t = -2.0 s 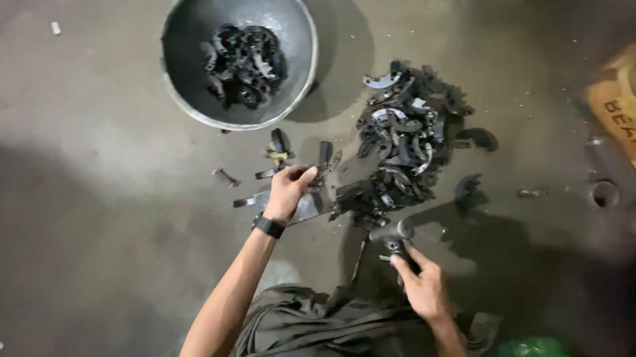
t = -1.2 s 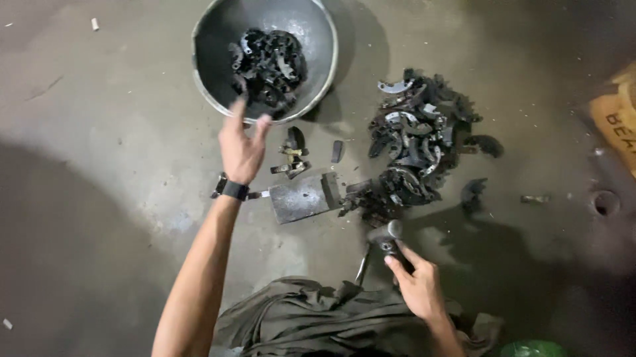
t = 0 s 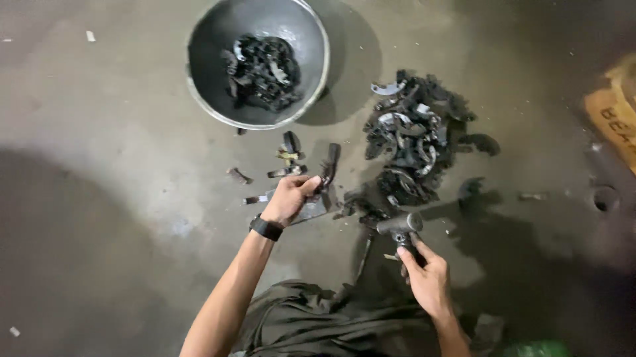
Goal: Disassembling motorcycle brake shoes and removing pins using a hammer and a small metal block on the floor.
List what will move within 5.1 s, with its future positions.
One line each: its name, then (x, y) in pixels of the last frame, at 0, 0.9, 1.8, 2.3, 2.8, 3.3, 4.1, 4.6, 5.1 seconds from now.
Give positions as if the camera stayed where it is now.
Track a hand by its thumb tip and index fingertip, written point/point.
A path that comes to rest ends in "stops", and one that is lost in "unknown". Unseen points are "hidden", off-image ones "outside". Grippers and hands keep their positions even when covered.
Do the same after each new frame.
metal hammer: (401, 236) (401, 241) (408, 240) (395, 241) (392, 242) (392, 236) (387, 245) (392, 236) (389, 230)
silver-sided brake shoe: hidden (333, 196) (342, 190) (289, 152) (240, 100) stops
gray curved brake shoe: hidden hidden hidden hidden (383, 154) (368, 139) (314, 152) hidden hidden
left hand: (318, 181)/(320, 184) (332, 192)/(334, 175) (330, 197)/(336, 195) (277, 169)/(284, 167) (330, 158)/(329, 143) (359, 150)/(353, 152) (294, 161)/(297, 172) (363, 146)/(357, 135) (395, 138)/(401, 128)
right hand: (401, 252)/(404, 235) (400, 256)/(403, 241) (407, 254)/(408, 239) (394, 256)/(398, 236) (393, 255)/(394, 242) (393, 249)/(394, 241) (388, 259)/(391, 241) (390, 248)/(390, 239) (389, 243)/(392, 227)

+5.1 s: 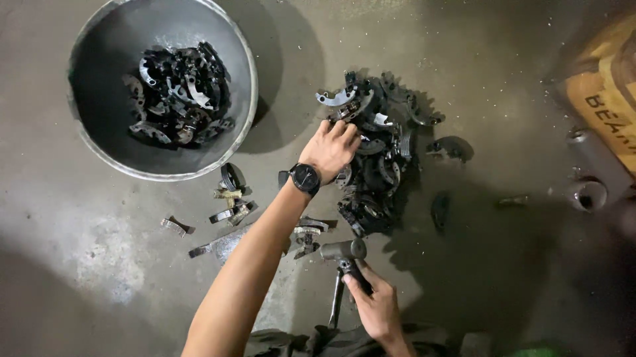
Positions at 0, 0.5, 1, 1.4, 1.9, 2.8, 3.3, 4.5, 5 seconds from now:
metal hammer: (347, 262) (346, 271) (346, 273) (348, 270) (341, 279) (277, 260) (264, 266) (278, 247) (290, 248)
dark curved brake shoe: (343, 124) (239, 130) hidden hidden hidden hidden hidden hidden hidden
gray ribbed brake shoe: hidden (339, 144) (339, 144) (340, 138) (251, 232) (244, 249) (245, 253) (239, 254) (237, 268)
left hand: (344, 153)/(350, 140) (238, 127)/(241, 128) (311, 145)/(312, 129) (332, 156)/(336, 135) (242, 257)/(242, 253) (256, 263)/(243, 259) (258, 267)/(246, 260) (254, 267)/(244, 264) (236, 268)/(238, 259)
right hand: (347, 279)/(350, 257) (348, 290)/(351, 273) (348, 292)/(346, 281) (348, 287)/(349, 268) (342, 297)/(346, 273) (274, 280)/(281, 266) (266, 276)/(267, 251) (274, 274)/(283, 256) (288, 267)/(296, 235)

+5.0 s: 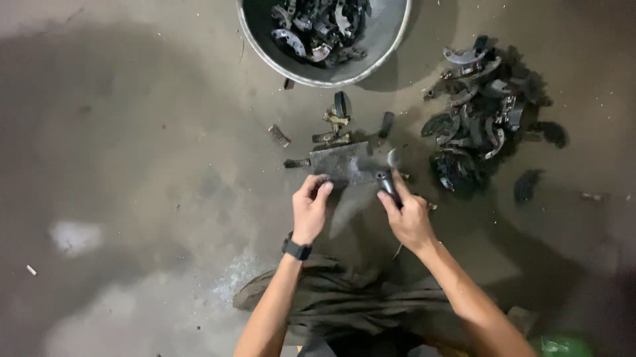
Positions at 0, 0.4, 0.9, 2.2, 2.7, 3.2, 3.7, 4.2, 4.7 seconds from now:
metal hammer: (387, 178) (379, 184) (393, 176) (382, 169) (417, 187) (434, 183) (442, 186) (429, 187) (432, 185)
thin steel chisel punch: (397, 252) (397, 252) (397, 252) (397, 252) (397, 252) (397, 252) (382, 225) (385, 135) (388, 150)
gray ribbed brake shoe: (336, 183) (341, 187) (346, 166) (343, 171) (380, 152) (375, 154) (381, 165) stops
left hand: (330, 186)/(328, 181) (321, 198)/(330, 191) (329, 169)/(324, 162) (330, 177)/(326, 167) (362, 150)/(372, 137) (354, 184)/(363, 169) (378, 223)/(374, 217) (377, 143)/(376, 132) (375, 155)/(377, 150)
right hand: (382, 194)/(394, 170) (374, 200)/(385, 177) (390, 191)/(403, 164) (378, 190)/(385, 160) (412, 210)/(422, 185) (425, 202)/(434, 180) (432, 204)/(437, 184) (420, 209)/(434, 185) (422, 211)/(434, 185)

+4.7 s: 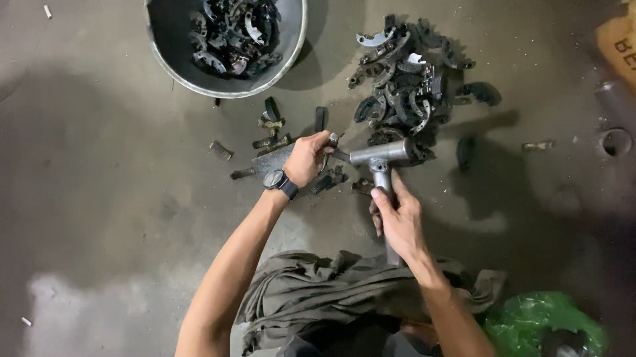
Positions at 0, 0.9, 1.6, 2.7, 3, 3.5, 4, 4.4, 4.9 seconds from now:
metal hammer: (381, 168) (364, 152) (373, 153) (379, 129) (376, 140) (366, 135) (355, 132) (370, 135) (357, 131)
right hand: (374, 194)/(385, 166) (367, 173)/(380, 138) (369, 182)/(383, 151) (377, 162)/(387, 121) (374, 171)/(388, 135) (365, 164)/(376, 127) (363, 159)/(367, 116) (372, 167)/(383, 127) (359, 156)/(366, 118)

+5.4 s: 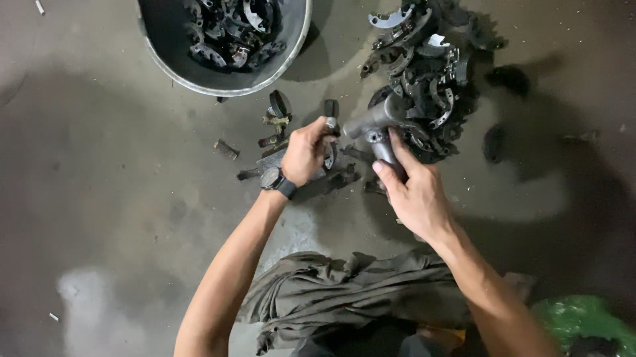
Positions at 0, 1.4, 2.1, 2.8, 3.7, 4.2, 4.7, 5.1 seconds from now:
metal hammer: (378, 135) (388, 117) (385, 161) (380, 173) (435, 190) (454, 191) (464, 184) (464, 183)
thin steel chisel punch: (329, 129) (342, 128) (337, 150) (343, 163) (372, 230) stops
gray ribbed brake shoe: (329, 157) (329, 157) (329, 157) (329, 157) (317, 141) (328, 149) (244, 206) (214, 242)
left hand: (324, 139)/(328, 127) (328, 139)/(334, 130) (332, 159)/(330, 153) (329, 175)/(343, 161) (321, 155)/(322, 144) (337, 156)/(333, 143) (316, 181)/(316, 157) (320, 204)/(311, 179)
right hand: (378, 166)/(390, 127) (380, 154)/(396, 111) (384, 191)/(396, 156) (380, 202)/(392, 166) (429, 215)/(444, 187) (448, 210)/(467, 184) (454, 206)/(474, 189) (458, 203)/(475, 189)

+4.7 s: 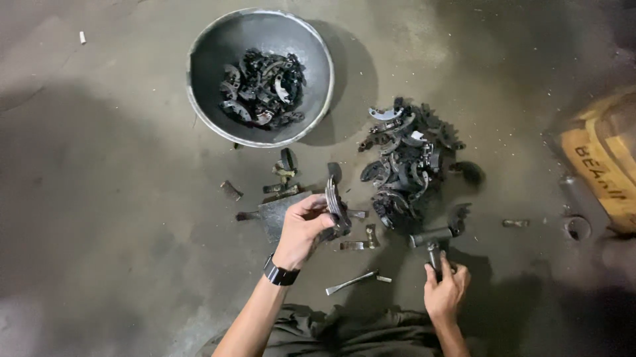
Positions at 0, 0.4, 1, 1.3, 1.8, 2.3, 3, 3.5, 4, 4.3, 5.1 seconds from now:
metal hammer: (434, 248) (433, 248) (434, 249) (436, 248) (438, 251) (436, 254) (442, 250) (346, 231) (308, 193) (312, 203) (347, 218)
gray ribbed brake shoe: (336, 206) (335, 218) (331, 230) (334, 235) (285, 114) hidden hidden hidden hidden hidden hidden
dark brake shoe with pins: (371, 141) (371, 141) (371, 141) (371, 141) (371, 141) (374, 151) (293, 193) (303, 220) (298, 220) (302, 222) (307, 220)
left hand: (334, 220)/(335, 200) (339, 238)/(333, 216) (311, 238)/(333, 228) (319, 243)/(334, 232) (282, 126)/(269, 109) (361, 158)/(359, 155) (295, 210)/(290, 198) (298, 224)/(288, 220) stops
right hand: (427, 267)/(443, 253) (428, 265)/(442, 255) (430, 267)/(444, 255) (430, 266)/(445, 254) (435, 268)/(449, 258) (426, 263)/(444, 261) (436, 269)/(454, 261) (352, 258)/(358, 241) (312, 222)/(327, 220) (324, 229)/(337, 228) (345, 237)/(354, 237)

